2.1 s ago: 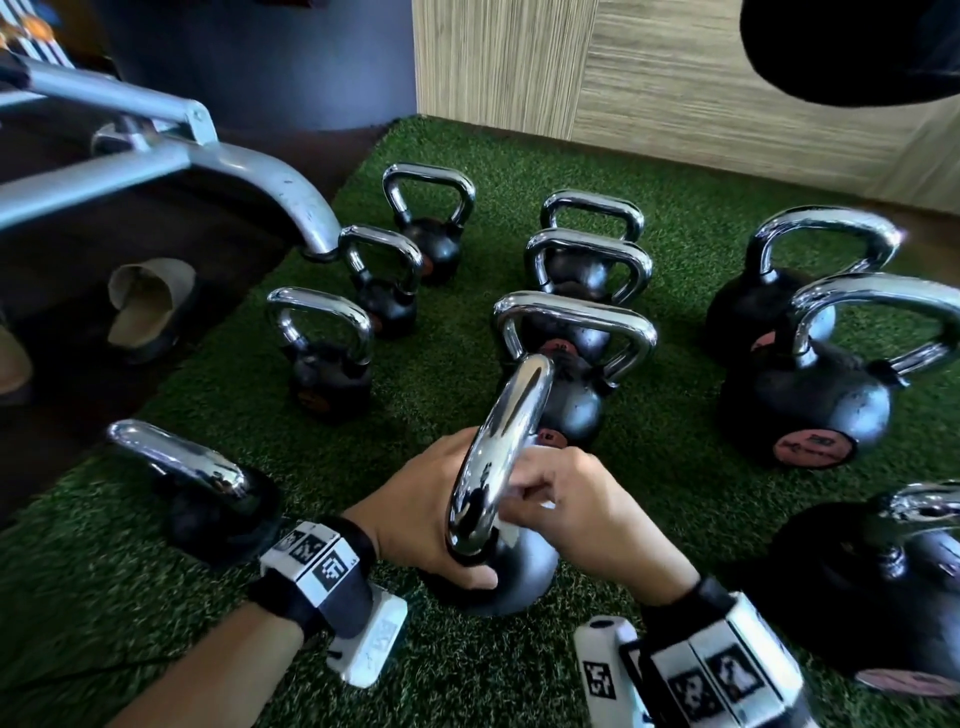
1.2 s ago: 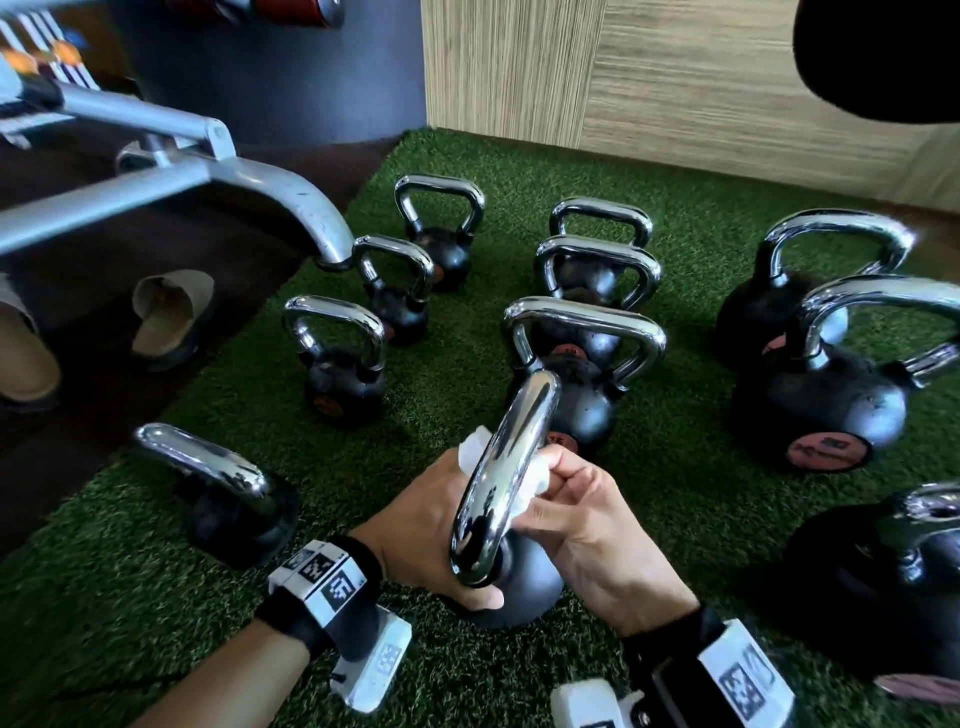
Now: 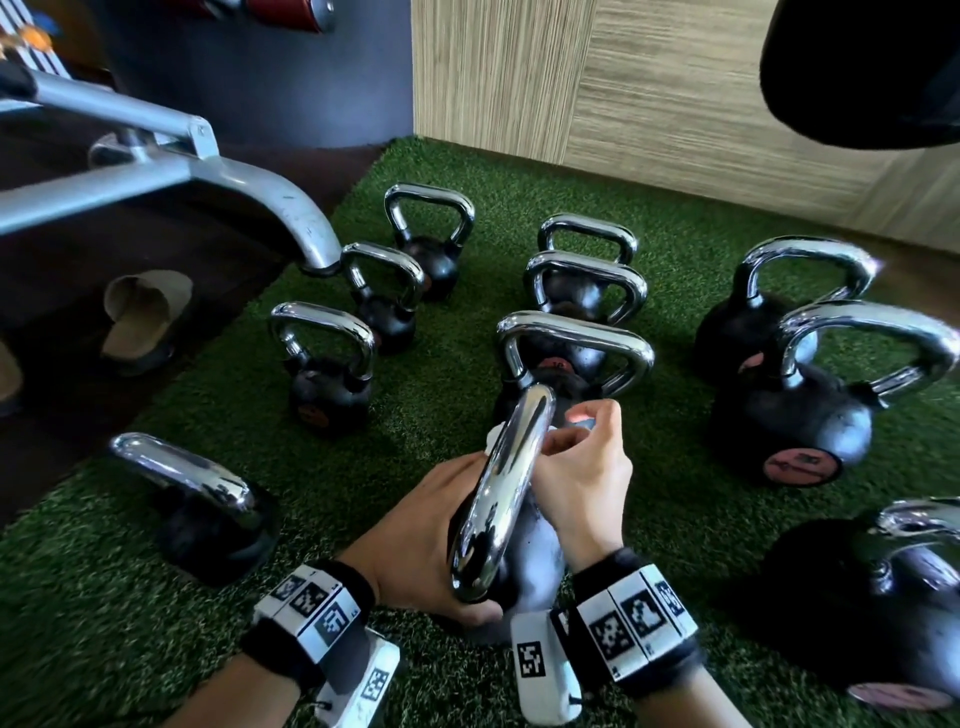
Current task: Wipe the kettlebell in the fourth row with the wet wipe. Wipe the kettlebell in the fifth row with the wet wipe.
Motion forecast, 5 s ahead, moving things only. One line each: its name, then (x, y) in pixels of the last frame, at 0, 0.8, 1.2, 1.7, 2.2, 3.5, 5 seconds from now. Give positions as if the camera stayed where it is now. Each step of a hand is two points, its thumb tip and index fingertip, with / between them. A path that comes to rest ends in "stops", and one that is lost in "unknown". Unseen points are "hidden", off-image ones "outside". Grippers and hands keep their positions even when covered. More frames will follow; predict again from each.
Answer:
white wet wipe: (576, 425) (554, 448) (609, 540) (672, 593) outside outside outside
black kettlebell with chrome handle: (506, 543) (500, 543) (518, 548) (666, 520) stops
black kettlebell with chrome handle: (873, 600) (873, 600) (873, 600) (873, 600) (873, 600) (896, 595) (899, 589)
left hand: (501, 615)/(522, 464) (506, 598)/(478, 560) (474, 518)/(446, 512) (432, 524)/(470, 476) (932, 594)/outside (930, 565)/(842, 539) (904, 552)/(845, 528)
right hand: (520, 435)/(570, 417) (510, 474)/(515, 434) (574, 528)/(600, 520) (636, 586)/(636, 544) outside outside outside

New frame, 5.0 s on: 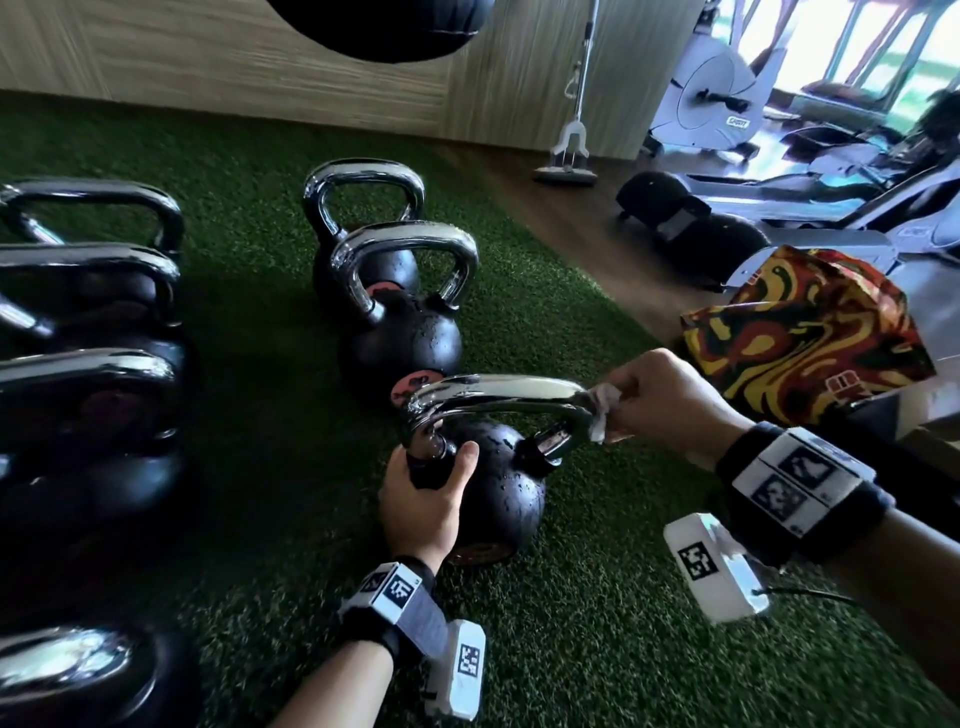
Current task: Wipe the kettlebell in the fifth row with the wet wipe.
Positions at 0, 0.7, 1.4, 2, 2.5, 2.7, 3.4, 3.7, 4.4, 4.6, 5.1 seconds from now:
white wet wipe: (602, 408) (576, 486) (495, 475) (486, 378) (425, 395) (402, 417) (426, 390) (472, 390) (475, 359) (500, 395) (525, 410)
black kettlebell with chrome handle: (483, 470) (484, 470) (485, 478) (497, 472) (483, 470) (482, 469) (486, 473) (488, 469) (493, 465) (504, 466) (505, 465)
left hand: (468, 445)/(441, 438) (467, 486)/(453, 500) (475, 458)/(489, 433) (473, 378)/(480, 354) (404, 393)/(401, 373) (382, 418)/(384, 398) (445, 399)/(428, 397) (471, 386)/(474, 395) (473, 357)/(466, 346) (493, 385)/(490, 369) (514, 425)/(502, 401)
right hand: (600, 425)/(594, 418) (584, 511)/(567, 495) (542, 471)/(593, 479) (516, 458)/(528, 452) (520, 470)/(529, 435) (522, 471)/(530, 429) (548, 563)/(527, 515) (543, 490)/(537, 495) (486, 471)/(493, 439) (485, 470)/(490, 438) (493, 470)/(494, 446)

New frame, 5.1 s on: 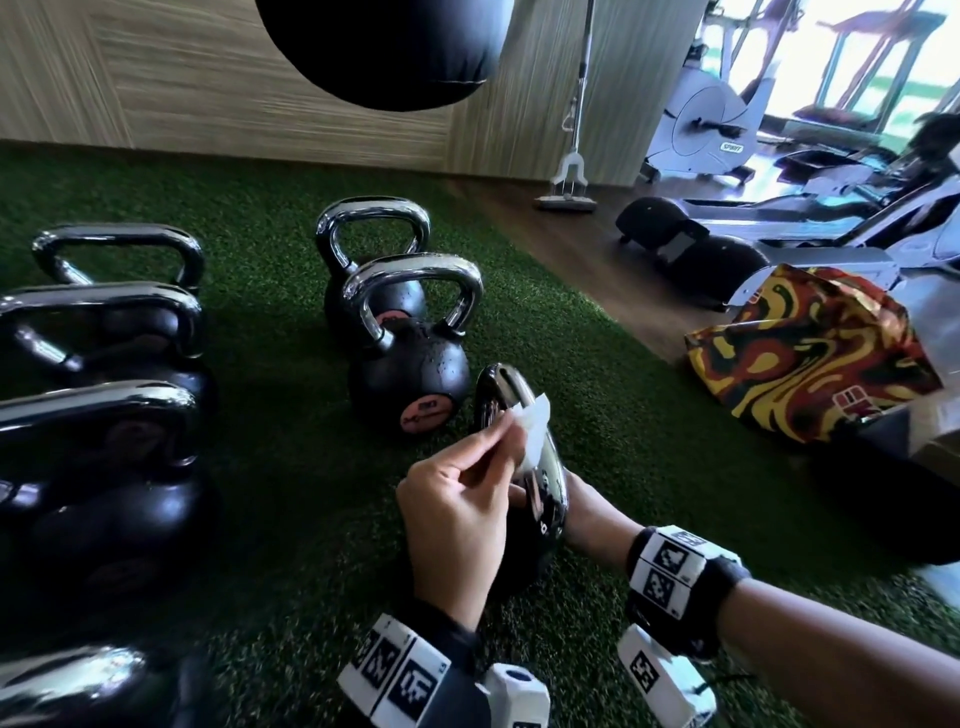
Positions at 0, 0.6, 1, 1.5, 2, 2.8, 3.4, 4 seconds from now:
white wet wipe: (530, 432) (520, 550) (484, 474) (506, 421) (577, 405) (530, 429) (534, 384) (504, 420)
black kettlebell with chrome handle: (513, 488) (492, 489) (505, 502) (505, 502) (508, 483) (499, 492) stops
left hand: (520, 447)/(508, 424) (511, 572)/(512, 534) (478, 489)/(477, 459) (481, 457)/(478, 411) (572, 551)/(476, 454) (515, 539)/(495, 445) (511, 530)/(492, 444) (510, 529)/(484, 446)
right hand: (501, 492)/(502, 469) (494, 496)/(502, 472) (563, 381)/(550, 375) (506, 434)/(495, 408) (584, 423)/(578, 396) (515, 426)/(527, 426) (530, 405)/(528, 401) (526, 440)/(516, 411)

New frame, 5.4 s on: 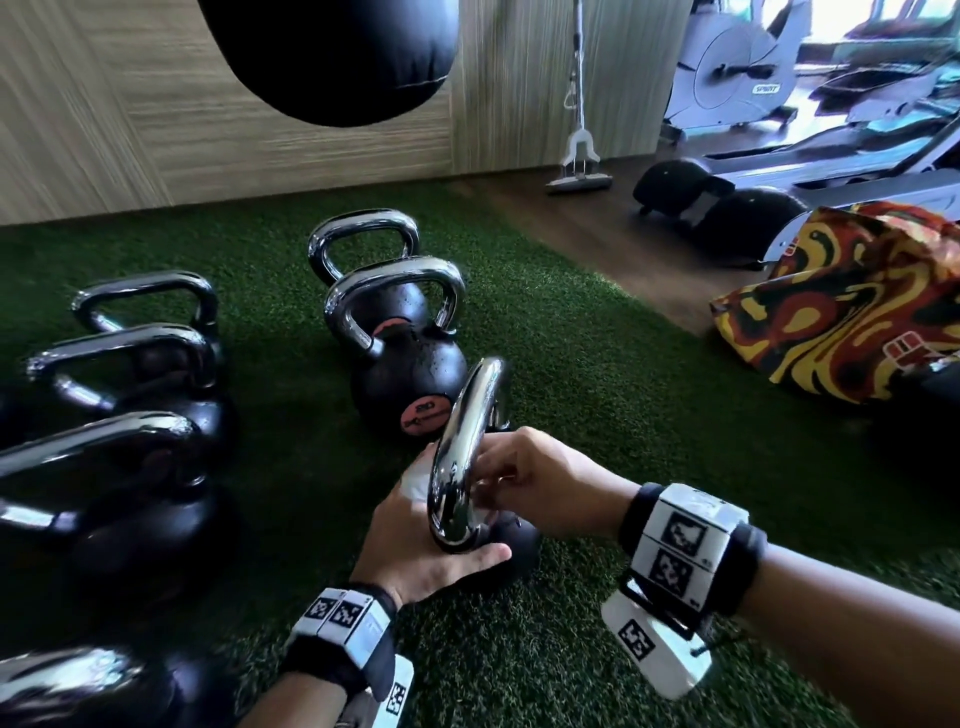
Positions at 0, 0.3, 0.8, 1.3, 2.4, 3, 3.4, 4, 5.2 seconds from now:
white wet wipe: (418, 480) (411, 487) (501, 423) (514, 380) (496, 352) (553, 389) (556, 387) (491, 256) (385, 249)
black kettlebell with chrome handle: (474, 492) (474, 491) (477, 495) (479, 487) (465, 487) (473, 492) (478, 486) (498, 424) hidden
left hand: (506, 553)/(473, 489) (509, 554)/(476, 507) (509, 552)/(457, 459) (511, 546)/(448, 447) (481, 507)/(446, 415) (422, 478)/(458, 391) (445, 488)/(461, 400) (375, 339)/(384, 346) (409, 352)/(381, 354)
right hand: (482, 498)/(462, 495) (472, 499)/(461, 495) (485, 450)/(484, 439) (486, 412)/(514, 405) (508, 359)/(486, 355) (537, 413)/(529, 387) (547, 412)/(532, 389) (498, 270)/(472, 255) (399, 255)/(398, 256)

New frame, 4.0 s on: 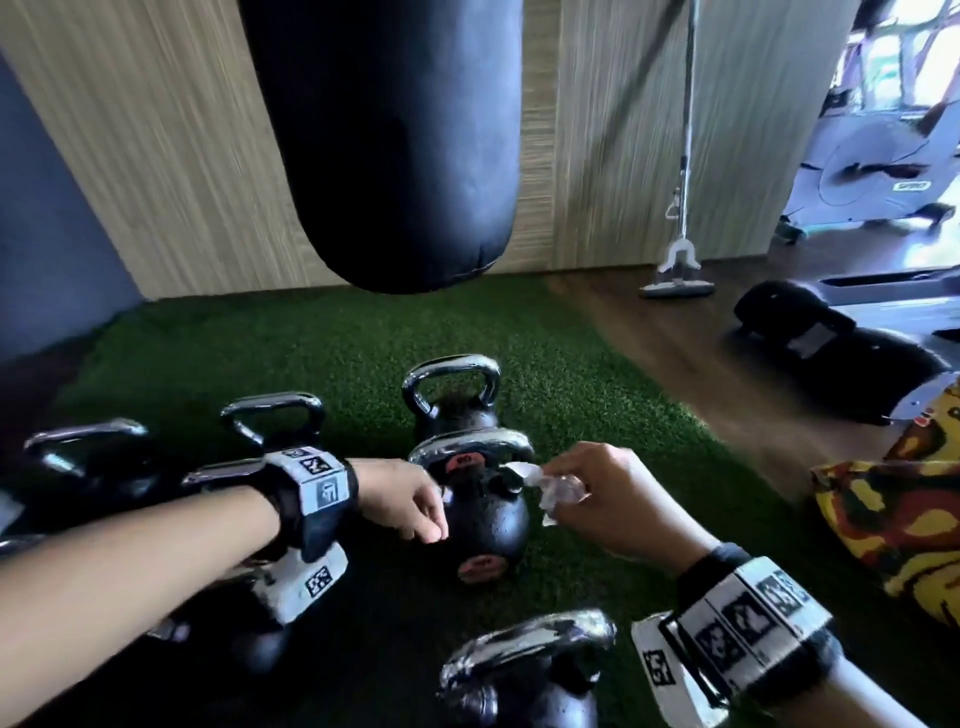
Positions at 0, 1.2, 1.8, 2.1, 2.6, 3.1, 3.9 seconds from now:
white wet wipe: (550, 488) (463, 423) (517, 428) (534, 442) (528, 489) (495, 469) (463, 414)
black kettlebell with chrome handle: (477, 507) (473, 504) (472, 499) (473, 498) (475, 498) (469, 473) (479, 507)
left hand: (438, 537)/(446, 538) (473, 509)/(449, 499) (471, 509)/(451, 496) (471, 504)/(446, 498) (475, 499)/(448, 505) (469, 463)/(485, 452) (468, 426)/(466, 410)
right hand: (555, 503)/(533, 484) (475, 430)/(473, 432) (530, 436)/(519, 428) (540, 453)/(534, 452) (527, 484)/(526, 491) (497, 481)/(514, 465) (503, 499)/(508, 483)

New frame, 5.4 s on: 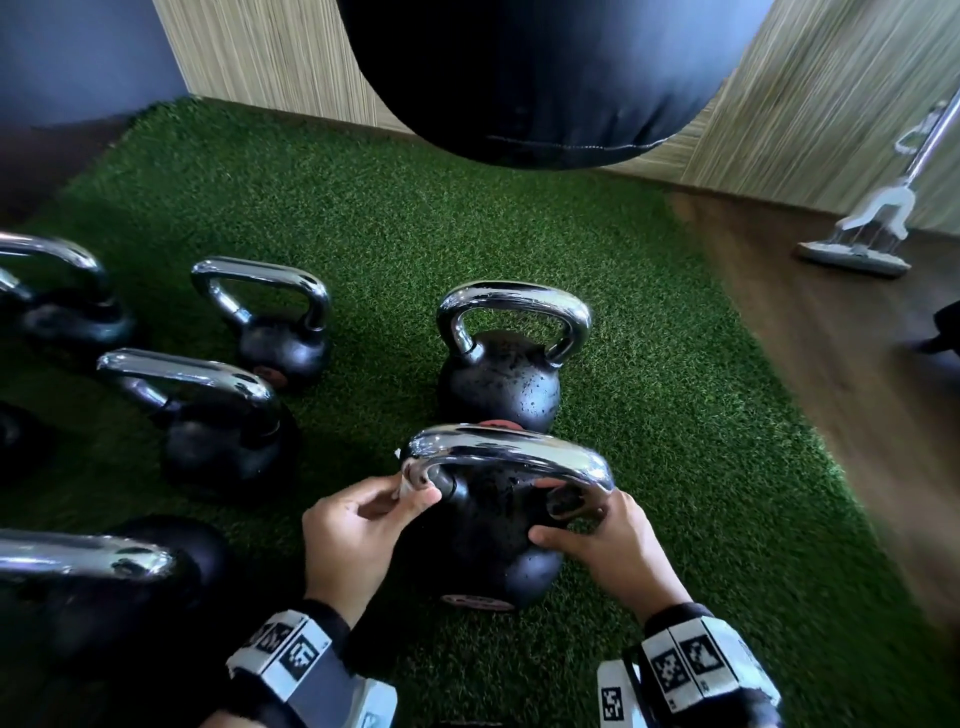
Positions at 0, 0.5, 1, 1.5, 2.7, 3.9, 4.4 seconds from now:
white wet wipe: (408, 471) (459, 406) (476, 418) (478, 380) (476, 471) (442, 423) (532, 411)
black kettlebell with chrome handle: (492, 518) (487, 498) (484, 501) (480, 498) (489, 501) (482, 510) (482, 510)
left hand: (432, 494)/(419, 481) (473, 428)/(458, 418) (474, 425)/(466, 412) (473, 398)/(470, 384) (469, 502)/(471, 487) (436, 441)/(428, 428) (459, 468)/(469, 418)
right hand: (529, 537)/(555, 487) (526, 590)/(527, 586) (483, 520)/(506, 456) (484, 514)/(509, 455) (487, 518)/(511, 453) (534, 437)/(542, 395) (533, 423)/(529, 404)

